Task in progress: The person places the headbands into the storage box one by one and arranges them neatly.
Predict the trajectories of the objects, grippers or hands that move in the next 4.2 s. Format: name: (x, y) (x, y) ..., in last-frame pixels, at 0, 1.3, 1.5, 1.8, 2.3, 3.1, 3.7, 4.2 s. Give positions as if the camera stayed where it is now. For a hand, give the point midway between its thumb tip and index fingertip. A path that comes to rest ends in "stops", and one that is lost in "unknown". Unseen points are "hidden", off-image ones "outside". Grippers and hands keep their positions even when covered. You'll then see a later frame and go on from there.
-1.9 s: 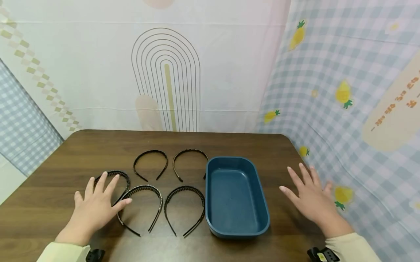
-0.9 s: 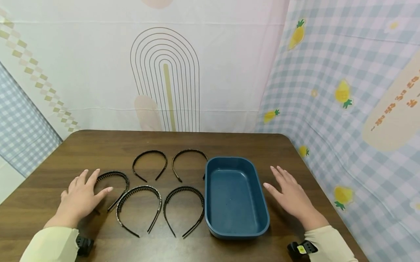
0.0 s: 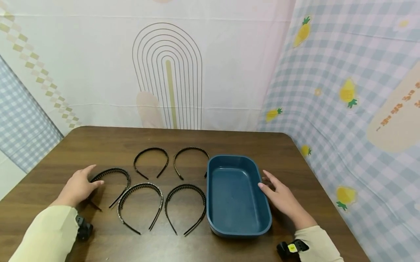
black toothed headband: (110, 186) (109, 186) (109, 186) (107, 182) (104, 176) (128, 158) (150, 156) (175, 160)

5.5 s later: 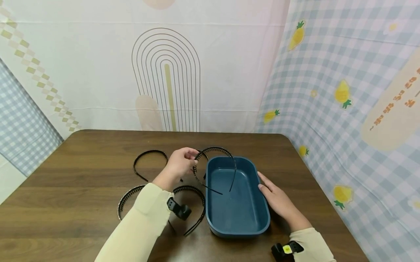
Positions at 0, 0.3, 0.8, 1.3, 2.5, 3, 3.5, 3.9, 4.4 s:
black toothed headband: (215, 167) (221, 169) (229, 172) (233, 175) (236, 180) (236, 184) (236, 186) (235, 185) (230, 189)
left hand: (200, 157) (207, 158) (214, 162) (219, 164) (224, 166) (226, 168) (225, 170) (221, 170) unknown

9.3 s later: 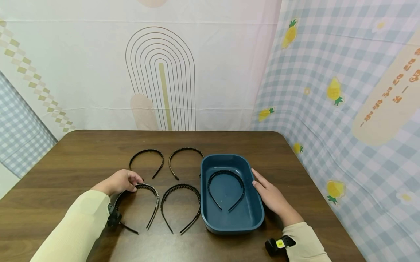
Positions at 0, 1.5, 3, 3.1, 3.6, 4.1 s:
black and white patterned toothed headband: (137, 204) (142, 186) (188, 165) (191, 164) (207, 166) (219, 169)
left hand: (140, 188) (140, 170) (181, 147) (184, 147) (200, 147) (214, 150)

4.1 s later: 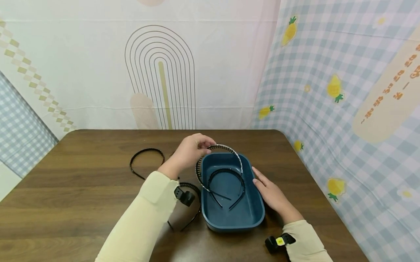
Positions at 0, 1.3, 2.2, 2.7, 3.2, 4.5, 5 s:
black and white patterned toothed headband: (219, 167) (229, 183) (230, 188) (230, 189) stops
left hand: (215, 148) (229, 162) (232, 169) (230, 170) (230, 168) (218, 155) (208, 154)

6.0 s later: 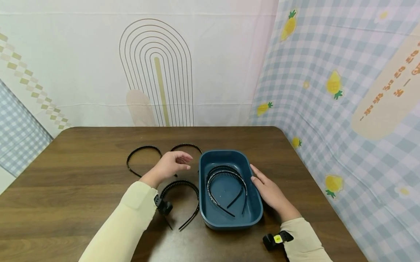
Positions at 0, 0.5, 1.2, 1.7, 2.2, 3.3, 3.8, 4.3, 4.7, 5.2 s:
dark toothed headband: (180, 199) (180, 199) (180, 199) (180, 201) (180, 201) (174, 195) (173, 184) (179, 172) (188, 168) (200, 167)
left hand: (193, 163) (192, 172) (190, 181) (189, 183) (189, 183) (176, 176) (171, 166) (175, 157) (183, 152) (194, 151)

